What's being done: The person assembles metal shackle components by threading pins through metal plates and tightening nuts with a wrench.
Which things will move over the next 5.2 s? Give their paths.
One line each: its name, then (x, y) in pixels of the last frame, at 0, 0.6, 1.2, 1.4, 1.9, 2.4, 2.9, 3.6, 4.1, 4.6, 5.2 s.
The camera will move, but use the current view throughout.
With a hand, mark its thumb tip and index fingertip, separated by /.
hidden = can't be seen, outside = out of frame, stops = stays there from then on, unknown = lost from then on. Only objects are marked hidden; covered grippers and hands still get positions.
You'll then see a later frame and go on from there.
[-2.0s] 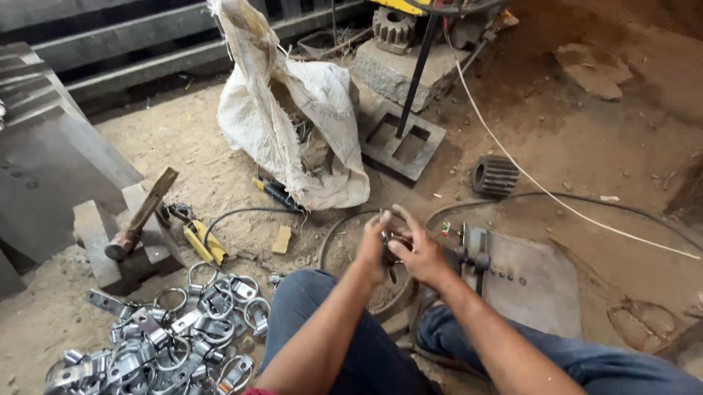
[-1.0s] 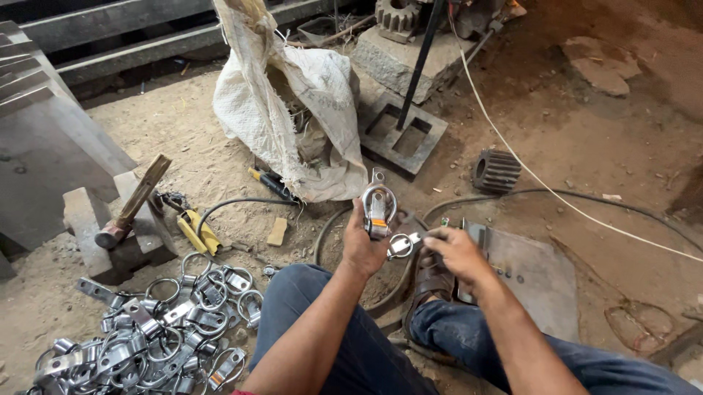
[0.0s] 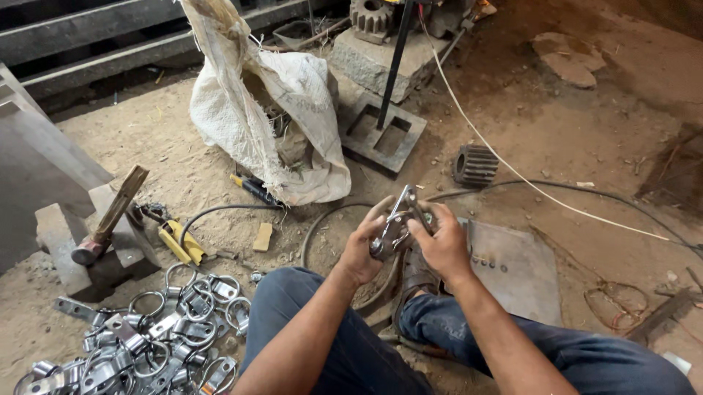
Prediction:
steel ring shackle with flat plate: (392, 223) (385, 259) (360, 237) (364, 240) (372, 243) (367, 230) (365, 229) (379, 237) (381, 238) (370, 222) (377, 227)
open-ended steel wrench: (417, 212) (394, 244) (398, 269) (406, 280) (417, 255) (409, 248) (390, 250) (394, 255) (429, 244) (460, 210) (428, 217)
left hand: (381, 219)/(393, 199) (387, 220)/(400, 217) (325, 205)/(347, 213) (317, 203)/(338, 209) (328, 204)/(353, 208) (342, 204)/(367, 221) (345, 209)/(372, 224) (366, 208)/(380, 233) (370, 214)/(387, 237) (351, 208)/(379, 216) (364, 209)/(389, 223)
right hand: (412, 224)/(420, 207) (395, 251)/(393, 242) (389, 281)/(388, 266) (396, 290)/(391, 274) (400, 255)/(397, 257) (394, 253)/(401, 244) (387, 258)/(393, 244) (395, 251)/(399, 250) (415, 237)/(421, 248) (471, 204)/(452, 201) (428, 236)/(426, 238)

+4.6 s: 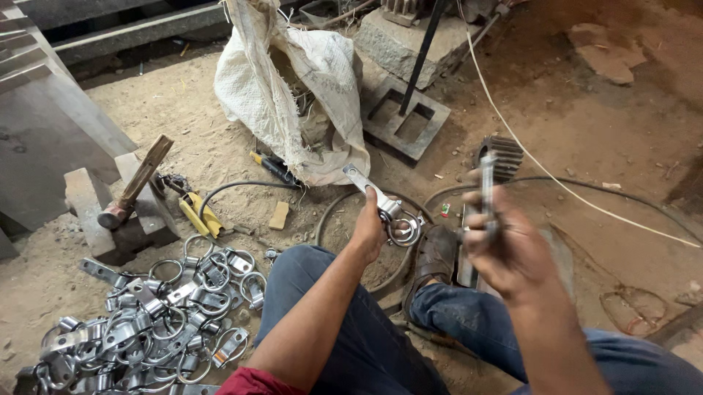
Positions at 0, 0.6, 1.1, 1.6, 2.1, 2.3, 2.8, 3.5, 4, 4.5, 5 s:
steel ring shackle with flat plate: (388, 206) (395, 212) (404, 217) (411, 224) (398, 221) (396, 216) (399, 215) (395, 218) (385, 216) (384, 207) (387, 209)
open-ended steel wrench: (488, 200) (449, 205) (443, 224) (452, 222) (442, 219) (434, 222) (438, 222) (427, 206) (437, 218) (409, 236) (410, 237)
left hand: (369, 191)/(397, 202) (382, 193)/(407, 209) (416, 223)/(419, 210) (411, 219)/(422, 213) (387, 199)/(407, 210) (395, 198)/(411, 203) (399, 197)/(413, 194) (374, 190)/(405, 202) (378, 190)/(392, 210) (377, 191)/(390, 207) (384, 192)/(393, 209)
right hand: (500, 194)/(479, 190) (447, 225)/(445, 226) (441, 231)/(430, 239) (447, 230)/(435, 233) (435, 228)/(425, 231) (429, 231)/(419, 235) (433, 231)/(421, 230) (438, 231)/(439, 225) (440, 231)/(440, 214) (414, 248)/(414, 227) (408, 247)/(413, 233)

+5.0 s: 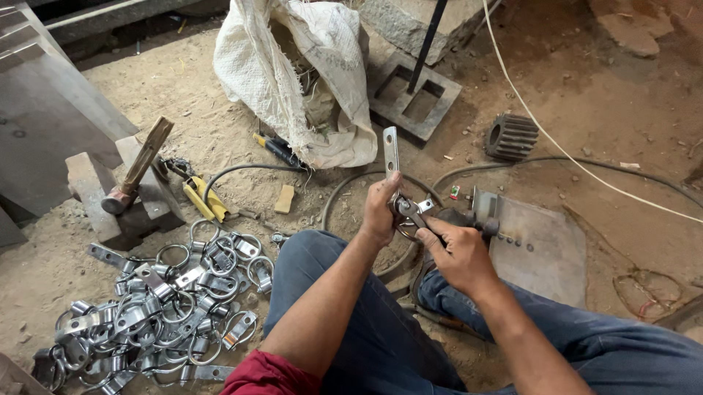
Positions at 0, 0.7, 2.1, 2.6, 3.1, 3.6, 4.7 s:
steel ring shackle with flat plate: (397, 192) (405, 194) (407, 194) (416, 215) (431, 219) (410, 196) (409, 197)
open-ended steel wrench: (421, 222) (427, 220) (471, 202) (463, 212) (463, 214) (458, 213) (456, 214)
left hand: (393, 174)/(403, 192) (408, 175)/(411, 197) (409, 183)/(420, 183) (422, 202)/(428, 188) (434, 225)/(437, 182) (401, 177)/(423, 187) (396, 177)/(415, 178)
right hand: (419, 232)/(424, 217) (422, 228)/(437, 236) (459, 215)/(456, 207) (453, 217)/(447, 219) (449, 215)/(448, 210) (439, 218)/(440, 212) (440, 218)/(438, 212)

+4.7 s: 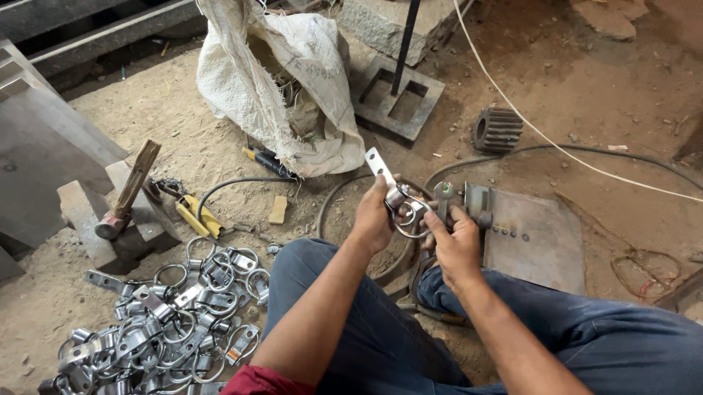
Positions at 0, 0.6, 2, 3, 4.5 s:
steel ring shackle with flat plate: (395, 195) (404, 206) (427, 216) (164, 251) hidden
open-ended steel wrench: (443, 208) (418, 223) (465, 213) (477, 205) (581, 235)
left hand: (381, 177)/(401, 177) (399, 182)/(404, 208) (416, 210)/(428, 179) (164, 275)/(177, 267) (416, 214)/(416, 199)
right hand: (427, 214)/(426, 208) (416, 227)/(422, 217) (451, 210)/(443, 211) (466, 185)/(459, 190) (547, 232)/(529, 234)

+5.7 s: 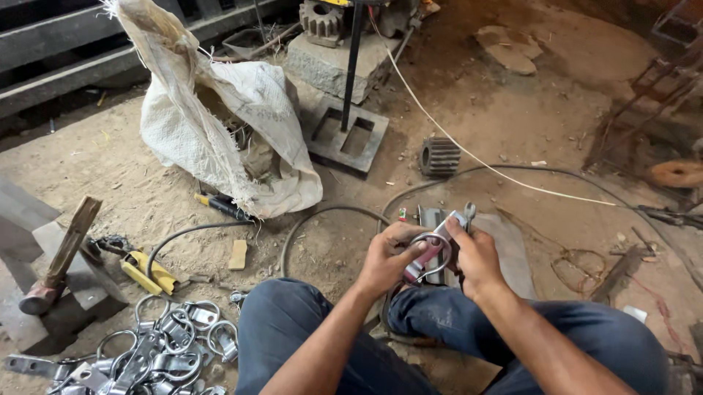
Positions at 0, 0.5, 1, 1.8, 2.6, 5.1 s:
steel ring shackle with flat plate: (432, 249) (434, 251) (387, 332) (477, 60) (359, 153) (395, 160)
open-ended steel wrench: (466, 228) (465, 208) (432, 333) (558, 58) (426, 150) (457, 138)
left hand: (424, 247)/(427, 236) (426, 261)/(425, 239) (368, 314)/(383, 302) (449, 89)/(469, 66) (296, 153)/(339, 146) (110, 308)/(94, 300)
right hand: (451, 222)/(447, 234) (444, 204)/(440, 210) (390, 327)/(402, 319) outside (409, 141)/(403, 150) (449, 114)/(436, 130)

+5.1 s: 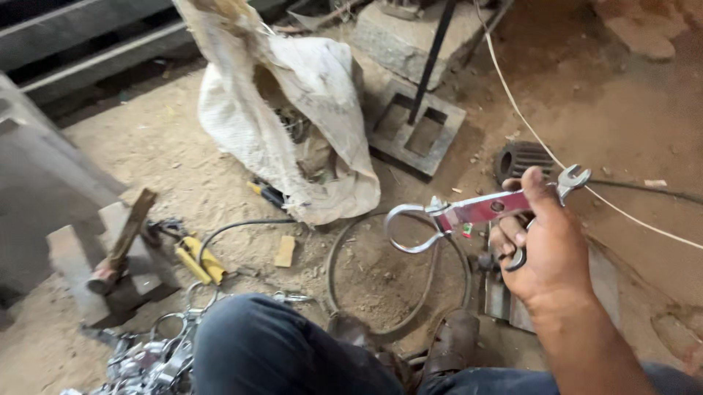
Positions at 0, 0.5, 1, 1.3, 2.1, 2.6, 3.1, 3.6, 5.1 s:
steel ring shackle with flat plate: (453, 217) (435, 268) (417, 261) (413, 256) (387, 276) (383, 280) (378, 280) (380, 277) (397, 304)
open-ended steel wrench: (546, 214) (530, 297) (500, 305) (477, 261) (425, 296) (412, 303) (414, 297) (418, 296) (432, 305)
left hand: (117, 364)/(106, 348) (395, 267)/(432, 246) (415, 204)/(417, 221) (397, 197)/(415, 234) (349, 218)/(386, 250) (357, 227)/(389, 254) (351, 222)/(385, 254) (347, 226)/(375, 250) (377, 230)/(402, 274)
right hand: (540, 178)/(516, 194) (546, 246)/(513, 271) (510, 278)/(495, 285) (487, 257)/(468, 260) (413, 300)/(415, 286) (410, 303)/(413, 333) (413, 303)/(417, 330) (405, 304)/(416, 283) (414, 311)/(436, 307)

